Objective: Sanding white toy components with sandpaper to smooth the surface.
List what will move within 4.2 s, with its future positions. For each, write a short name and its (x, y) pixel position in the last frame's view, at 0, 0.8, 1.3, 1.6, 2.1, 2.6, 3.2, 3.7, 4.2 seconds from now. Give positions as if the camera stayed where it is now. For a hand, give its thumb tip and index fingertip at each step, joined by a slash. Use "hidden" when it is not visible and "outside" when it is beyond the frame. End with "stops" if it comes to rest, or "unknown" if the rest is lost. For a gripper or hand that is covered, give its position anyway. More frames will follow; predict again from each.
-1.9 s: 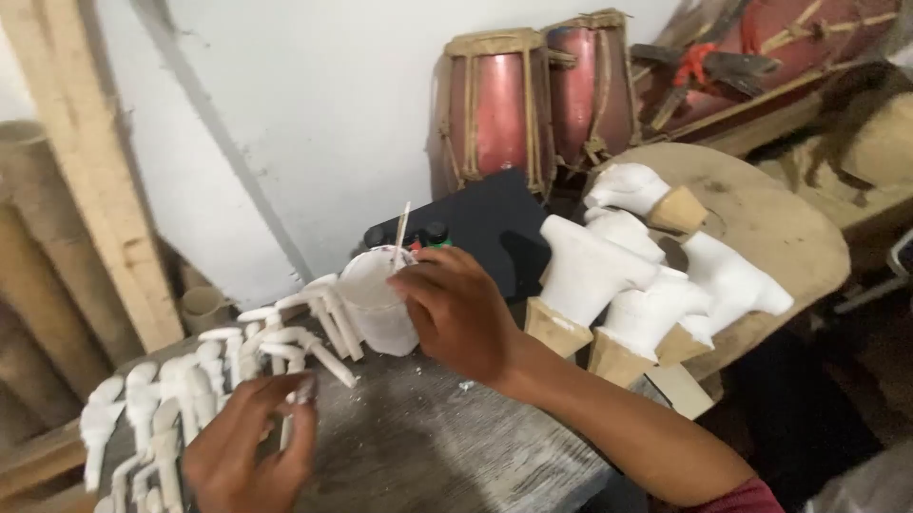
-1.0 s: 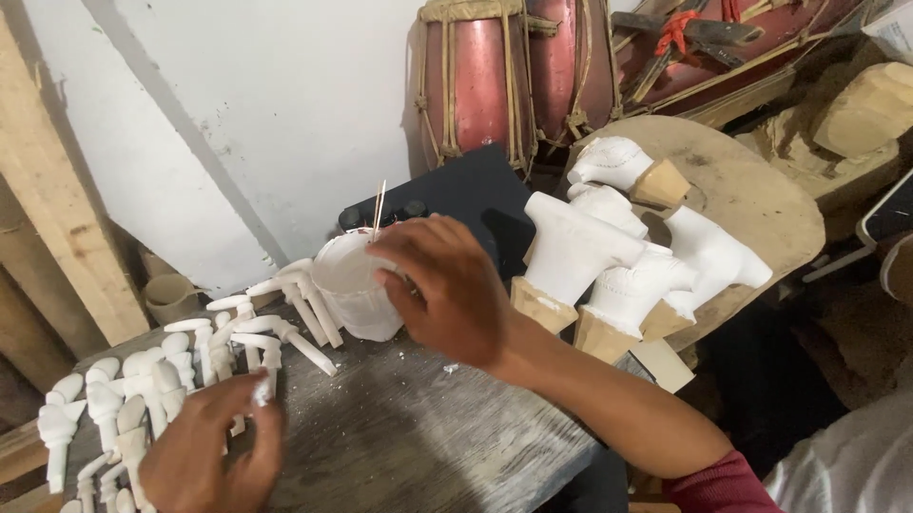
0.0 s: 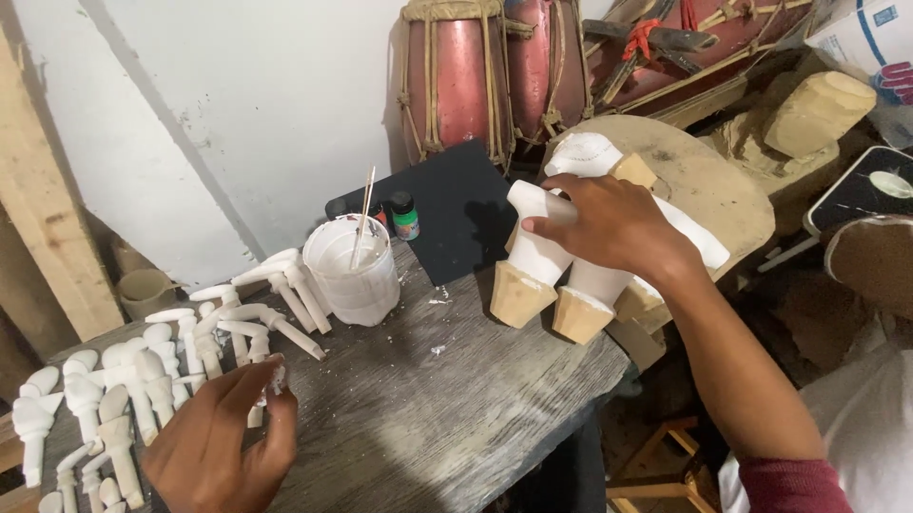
white wooden puppet torso: (541, 249) (444, 303) (257, 406) (215, 425) (220, 437) (245, 427) (250, 424) (280, 429) (292, 423)
small black sandpaper piece: hidden outside outside outside outside outside outside (457, 352) (487, 369)
left hand: (256, 372)/(274, 362) (265, 374)/(275, 365) (291, 420)/(263, 328) (287, 431)/(258, 345) (284, 432)/(263, 364) (290, 433)/(265, 366) (272, 432)/(256, 363) (257, 456)/(273, 371) (282, 459)/(273, 363)
right hand: (525, 221)/(546, 186) (491, 294)/(478, 215) (328, 402)/(323, 315) (315, 421)/(291, 342) outside outside outside (492, 310)/(486, 290) (492, 305)/(468, 287)

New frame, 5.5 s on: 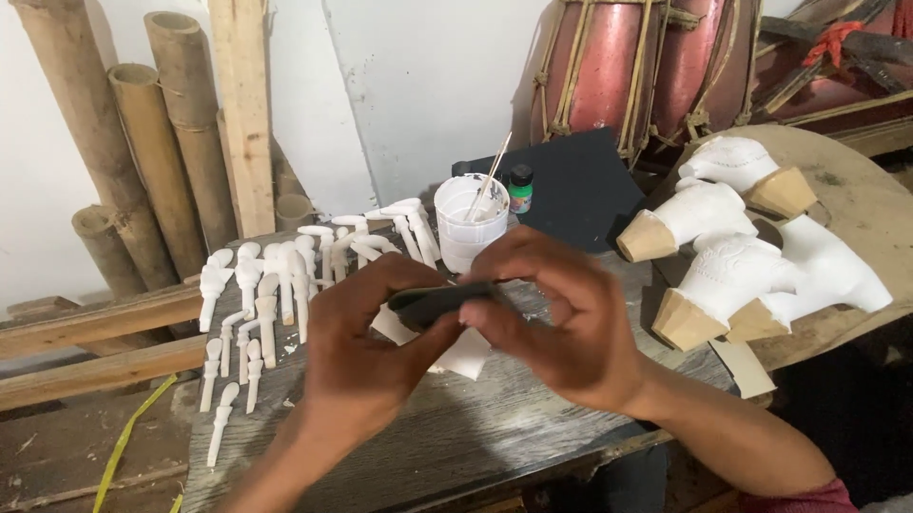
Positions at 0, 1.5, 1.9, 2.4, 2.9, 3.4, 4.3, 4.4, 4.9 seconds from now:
white wooden puppet torso: (439, 342) (439, 342) (429, 312) (435, 315) (427, 309) (434, 308) (434, 312) (435, 313) (424, 301)
small black sandpaper piece: (442, 301) (511, 248) (528, 240) (498, 245) (494, 249) (495, 251) (480, 306) (482, 309) (485, 289)
left hand: (462, 309)/(452, 299) (404, 386)/(414, 262) (417, 354)/(432, 270) (423, 369)/(441, 282) (400, 348)/(429, 268) (392, 344)/(429, 264) (447, 394)/(404, 246) (450, 398)/(410, 254) (447, 386)/(404, 267)
right hand: (470, 312)/(467, 286) (536, 234)/(544, 223) (558, 223)/(557, 214) (516, 228)/(513, 216) (510, 234)/(504, 220) (510, 241)/(499, 229) (481, 314)/(476, 293) (485, 304)/(473, 296) (492, 313)/(461, 301)

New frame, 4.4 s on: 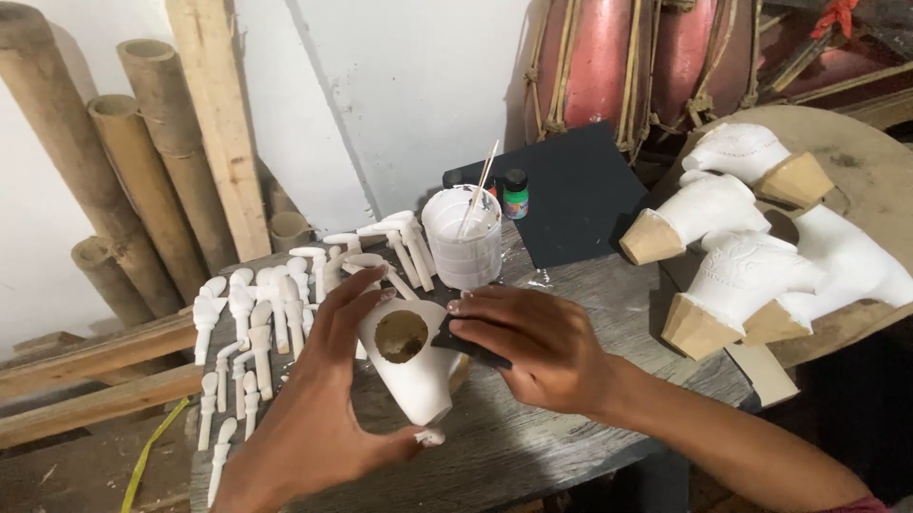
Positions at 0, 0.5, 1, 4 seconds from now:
white wooden puppet torso: (412, 359) (404, 355) (401, 353) (392, 361)
small black sandpaper piece: (469, 342) (472, 323) (450, 361) (442, 353)
left hand: (441, 438)/(391, 284) (436, 425)/(384, 300) (426, 422)/(389, 301) (423, 438)/(386, 300)
right hand: (474, 333)/(459, 327) (481, 345)/(447, 333) (445, 410)/(429, 392) (457, 417)/(421, 398)

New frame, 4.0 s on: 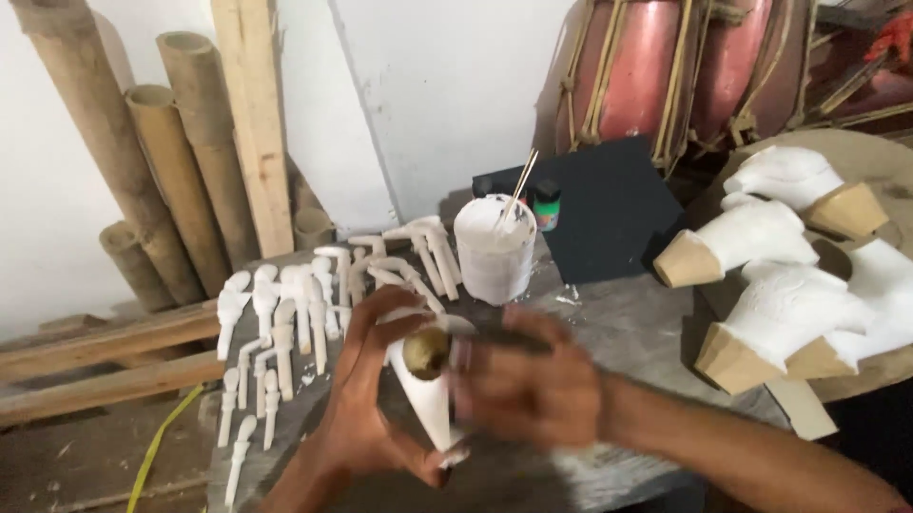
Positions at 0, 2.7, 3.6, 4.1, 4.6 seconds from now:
small black sandpaper piece: (478, 373) (481, 365) (471, 395) (461, 407) (492, 312)
left hand: (458, 463)/(424, 315) (474, 447)/(430, 324) (460, 454)/(426, 323) (465, 456)/(422, 319) (463, 465)/(425, 321)
right hand: (493, 442)/(455, 420) (479, 395)/(475, 386) (494, 411)/(466, 386) (476, 433)/(463, 422) (515, 325)/(487, 325)

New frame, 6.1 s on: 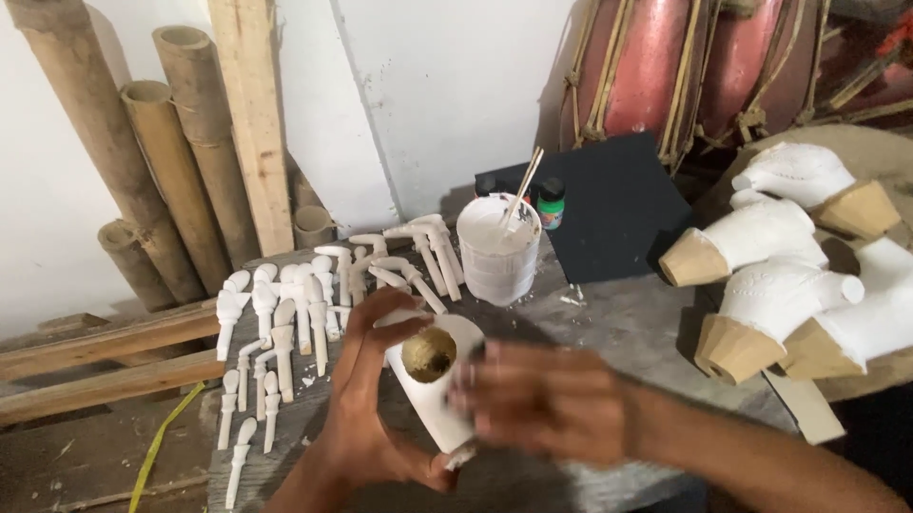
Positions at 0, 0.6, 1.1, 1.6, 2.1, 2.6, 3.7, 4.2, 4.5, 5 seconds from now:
small black sandpaper piece: (488, 368) (487, 400) (475, 400) (489, 376) (497, 356) (495, 342) (473, 399) (473, 396) (509, 346) (502, 343)
right hand: (495, 451)/(478, 435) (483, 490)/(460, 461) (465, 477)/(458, 466) (484, 470)/(462, 445) (496, 476)/(462, 443) (468, 409)/(459, 414) (475, 485)/(458, 470) (471, 495)/(454, 477) (481, 455)/(457, 441) (464, 432)/(450, 437)

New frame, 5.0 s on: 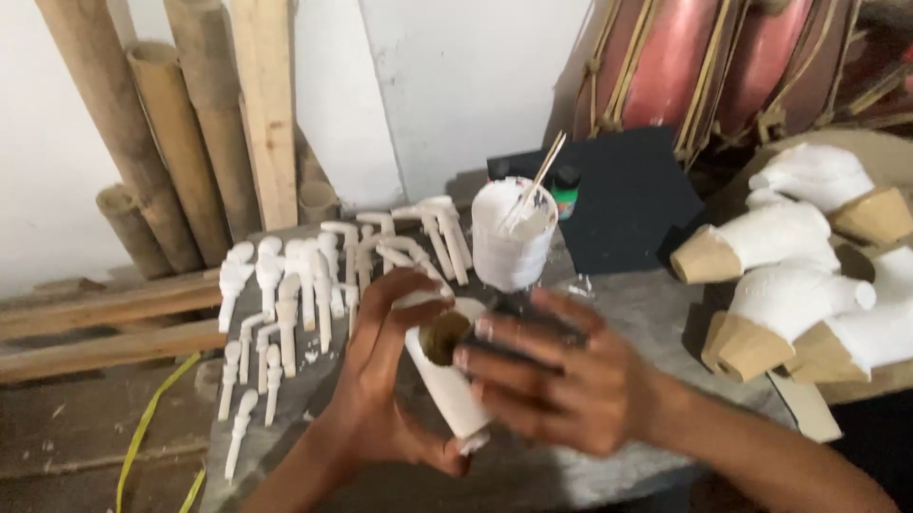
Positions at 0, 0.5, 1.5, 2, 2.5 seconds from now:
small black sandpaper piece: (519, 331) (516, 331) (511, 342) (494, 333) (515, 330)
right hand: (477, 418)/(464, 422) (488, 411)/(471, 411) (479, 436)/(467, 426) (484, 422)/(466, 416) (479, 413)/(479, 402)

